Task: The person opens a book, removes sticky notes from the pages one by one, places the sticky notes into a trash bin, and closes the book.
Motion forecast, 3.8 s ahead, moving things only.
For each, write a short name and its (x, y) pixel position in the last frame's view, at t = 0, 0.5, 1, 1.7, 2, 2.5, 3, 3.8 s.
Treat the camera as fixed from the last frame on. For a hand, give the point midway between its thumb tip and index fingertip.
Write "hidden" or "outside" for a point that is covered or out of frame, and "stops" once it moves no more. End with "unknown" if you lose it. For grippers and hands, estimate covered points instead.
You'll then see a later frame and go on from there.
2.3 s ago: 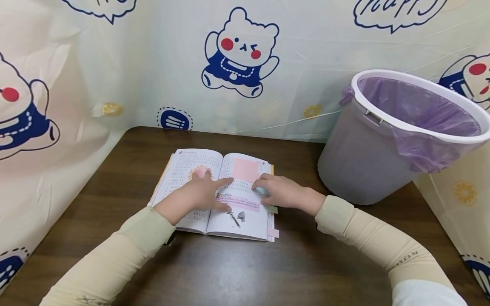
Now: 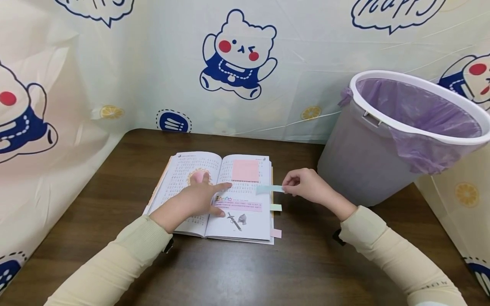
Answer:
light blue sticky strip: (270, 189) (272, 183) (279, 172) (284, 160) (287, 155) (298, 137) (322, 117) (387, 95)
right hand: (277, 190) (279, 185) (286, 173) (292, 161) (296, 155) (310, 135) (337, 118) (405, 96)

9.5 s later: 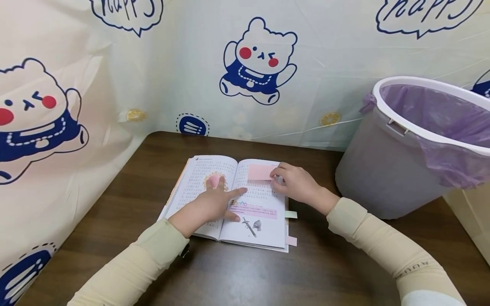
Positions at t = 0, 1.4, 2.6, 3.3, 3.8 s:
pink square sticky note: (261, 173) (274, 160) (298, 158) (324, 137) (346, 130)
right hand: (264, 181) (283, 168) (311, 165) (342, 147) (370, 139)

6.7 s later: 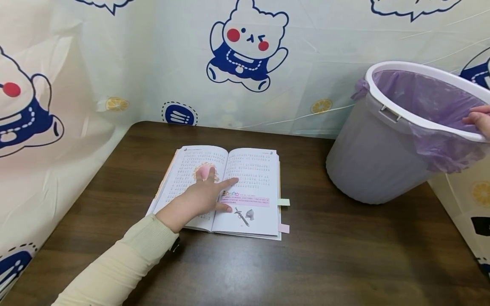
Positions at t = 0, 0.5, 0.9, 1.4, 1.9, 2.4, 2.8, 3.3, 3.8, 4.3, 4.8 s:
light green sticky strip: (283, 202) (283, 202) (283, 202) (283, 202) (283, 202) (283, 201) (281, 202) (275, 189) (262, 185) (260, 188) (266, 195)
left hand: (227, 194) (227, 194) (227, 194) (227, 194) (226, 194) (227, 194) (225, 193) (222, 190) (217, 178) (187, 158) (170, 170)

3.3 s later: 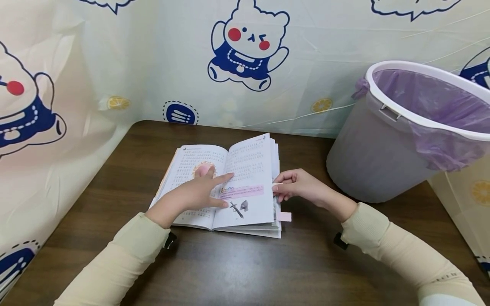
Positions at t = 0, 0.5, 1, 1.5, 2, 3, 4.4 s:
light green sticky strip: (276, 188) (263, 183) (261, 186) (267, 194) (266, 193) (267, 196) (271, 201)
left hand: (224, 189) (219, 176) (189, 156) (171, 168) (174, 173) (226, 185) (230, 193)
right hand: (265, 190) (259, 186) (260, 187) (267, 194) (261, 194) (258, 198) (272, 202)

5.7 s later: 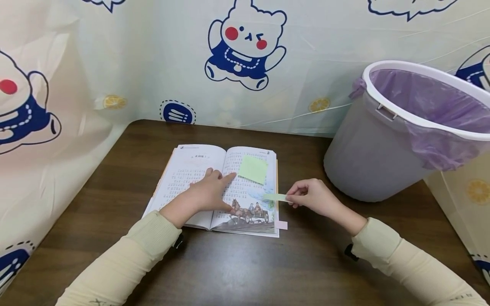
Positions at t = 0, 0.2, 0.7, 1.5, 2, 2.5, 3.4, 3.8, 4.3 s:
light green sticky strip: (276, 197) (277, 195) (284, 180) (301, 147) (322, 127) (365, 104) (435, 86) (439, 91) (429, 110)
right hand: (280, 200) (281, 197) (288, 182) (308, 152) (334, 133) (381, 110) (449, 90) (453, 97) (447, 107)

